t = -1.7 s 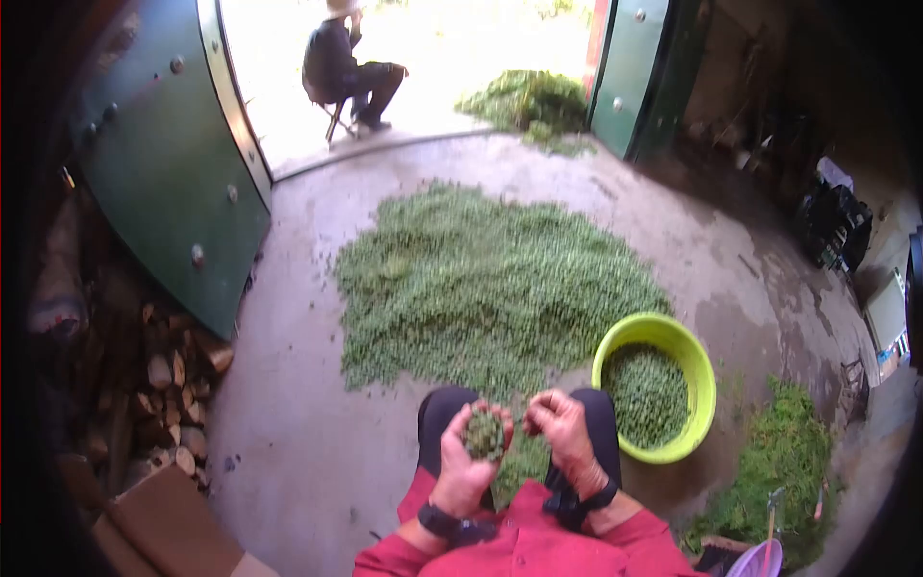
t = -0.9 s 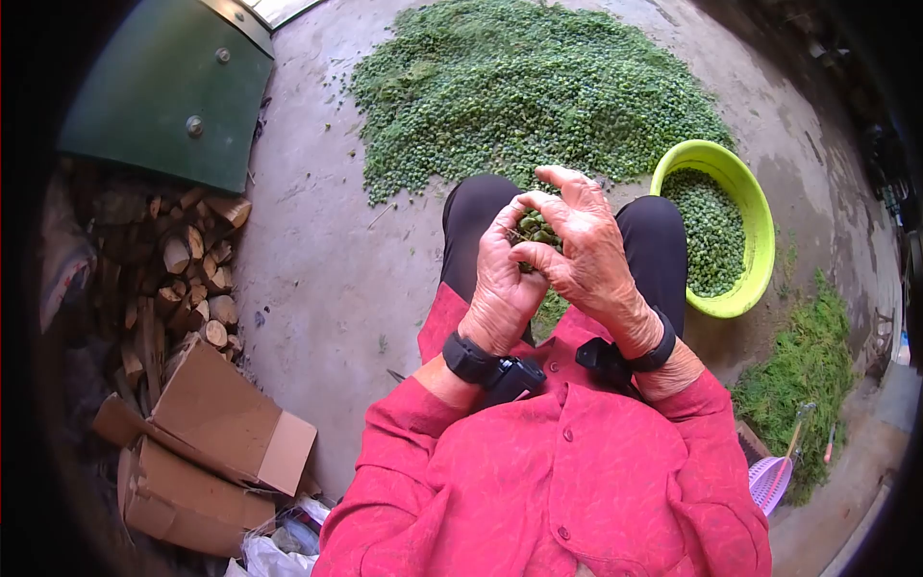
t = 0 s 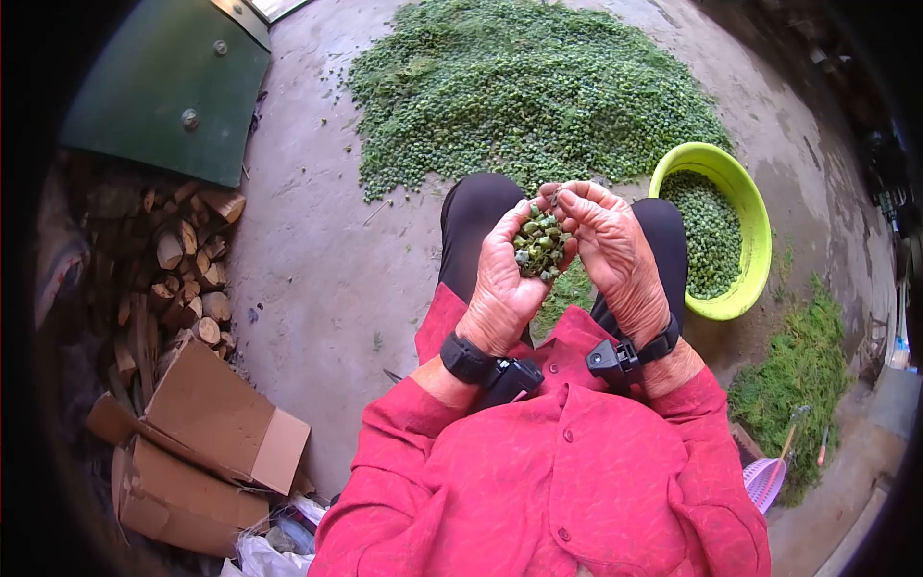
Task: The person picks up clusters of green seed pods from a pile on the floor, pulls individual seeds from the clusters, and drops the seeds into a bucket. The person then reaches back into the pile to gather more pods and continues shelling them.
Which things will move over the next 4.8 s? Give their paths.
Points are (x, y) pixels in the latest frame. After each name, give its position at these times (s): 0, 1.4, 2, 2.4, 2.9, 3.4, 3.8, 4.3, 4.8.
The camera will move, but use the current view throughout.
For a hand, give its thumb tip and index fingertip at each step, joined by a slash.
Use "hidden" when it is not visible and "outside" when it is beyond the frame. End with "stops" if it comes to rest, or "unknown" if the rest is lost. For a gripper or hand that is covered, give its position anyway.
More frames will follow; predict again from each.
left hand: (523, 201)/(541, 200) (523, 204)/(544, 208) (537, 211)/(549, 214) (533, 207)/(548, 210) (511, 198)/(526, 198) (511, 198)/(528, 199) (509, 197)/(525, 196) stops
right hand: (569, 195)/(557, 188) (553, 200)/(550, 201) (559, 204)/(565, 203) (585, 185)/(583, 190) (552, 250)/(551, 217) (615, 196)/(612, 187) (570, 228)/(561, 233) (568, 211)/(562, 219) (573, 211)/(568, 218)

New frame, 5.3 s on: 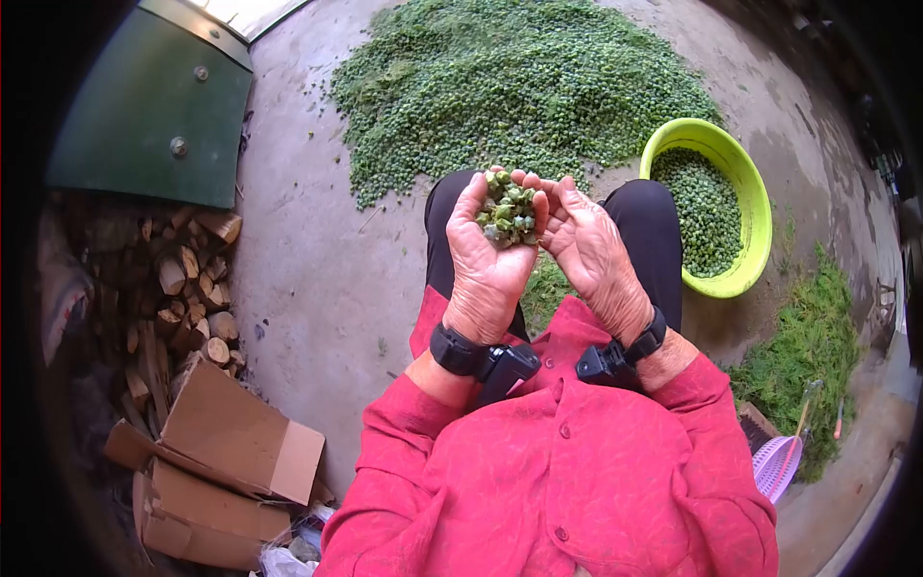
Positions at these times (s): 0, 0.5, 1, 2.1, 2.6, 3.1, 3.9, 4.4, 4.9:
handful of green seed pods: (506, 209) (516, 205) (513, 205) (489, 202) (528, 258) (530, 231) (524, 233) (491, 215) hidden
smaller handful of green seed pods: hidden hidden hidden (543, 214) (565, 205) (570, 206) (565, 218) (556, 237) (577, 213)
left hand: (477, 176)/(493, 172) (462, 170)/(499, 156) (451, 174)/(481, 157) (448, 156)/(470, 152) (533, 205)/(544, 206) (560, 223)/(557, 211) (550, 217)/(551, 213) (521, 194)/(526, 197) (547, 212)/(549, 215)
right hand: (576, 173)/(535, 181) (583, 157)/(541, 147) (589, 160)/(549, 158) (578, 168)/(533, 167) (603, 163)/(559, 164) (610, 162)/(564, 162) (595, 170)/(557, 180) (548, 188)/(538, 195) (578, 169)/(560, 180)

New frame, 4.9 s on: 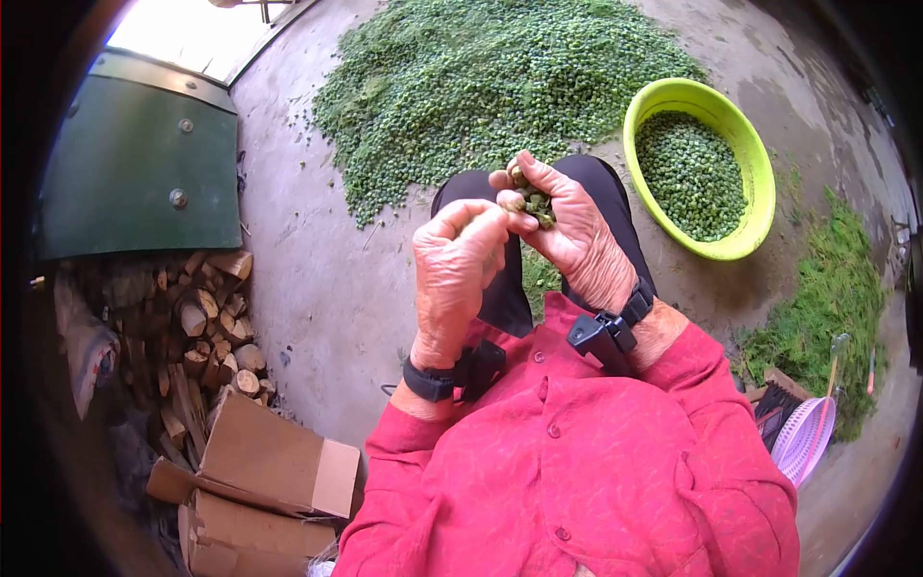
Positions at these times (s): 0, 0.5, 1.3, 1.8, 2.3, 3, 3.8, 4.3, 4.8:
handful of green seed pods: hidden hidden hidden hidden (470, 233) (453, 224) (447, 229) hidden hidden
smaller handful of green seed pods: (534, 201) (547, 185) (523, 197) (527, 196) (523, 210) (515, 221) (527, 210) (526, 199) (524, 202)
left hand: (494, 207)/(499, 209) (538, 253)/(540, 243) (520, 220)/(523, 202) (506, 216)/(504, 208) (503, 213)/(505, 208) (480, 203)/(481, 200) (465, 213)/(466, 211) (516, 225)/(510, 207) (523, 218)/(523, 210)
right hand: (525, 156)/(510, 170) (553, 140)/(534, 150) (516, 160)/(495, 169) (508, 186)/(497, 162) (518, 170)/(499, 176) (506, 176)/(491, 185) (515, 171)/(500, 177) (528, 158)/(502, 166) (539, 150)/(500, 171)

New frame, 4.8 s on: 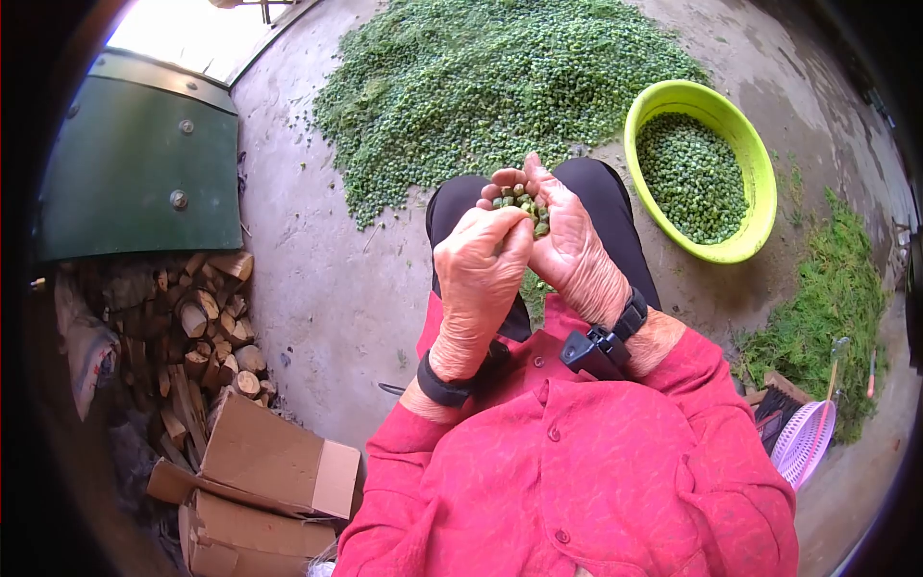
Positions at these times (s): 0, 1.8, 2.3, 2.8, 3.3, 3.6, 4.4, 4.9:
handful of green seed pods: hidden (498, 250) (494, 238) (487, 233) (508, 229) (504, 235) (514, 244) (500, 235)
left hand: (522, 224)/(523, 216) (464, 196)/(507, 210) (456, 193)/(501, 192) (449, 201)/(480, 181) (466, 197)/(504, 174) (466, 204)/(500, 180) (480, 208)/(517, 190) (460, 207)/(496, 190)
right hand: (539, 156)/(500, 177) (752, 155)/(734, 138) (763, 174)/(754, 163) (764, 206)/(765, 202) (698, 141)/(692, 132) (534, 189)/(520, 180) (529, 157)/(514, 136) (505, 269)/(492, 243)

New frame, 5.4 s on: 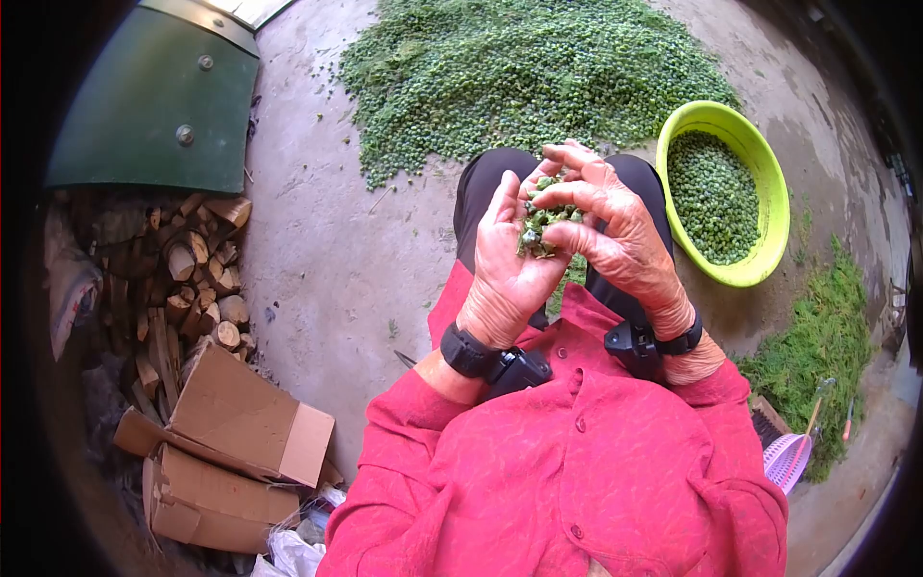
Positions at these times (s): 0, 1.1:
handful of green seed pods: (545, 219) (544, 198)
right hand: (548, 239)/(539, 211) (541, 257)/(532, 239)

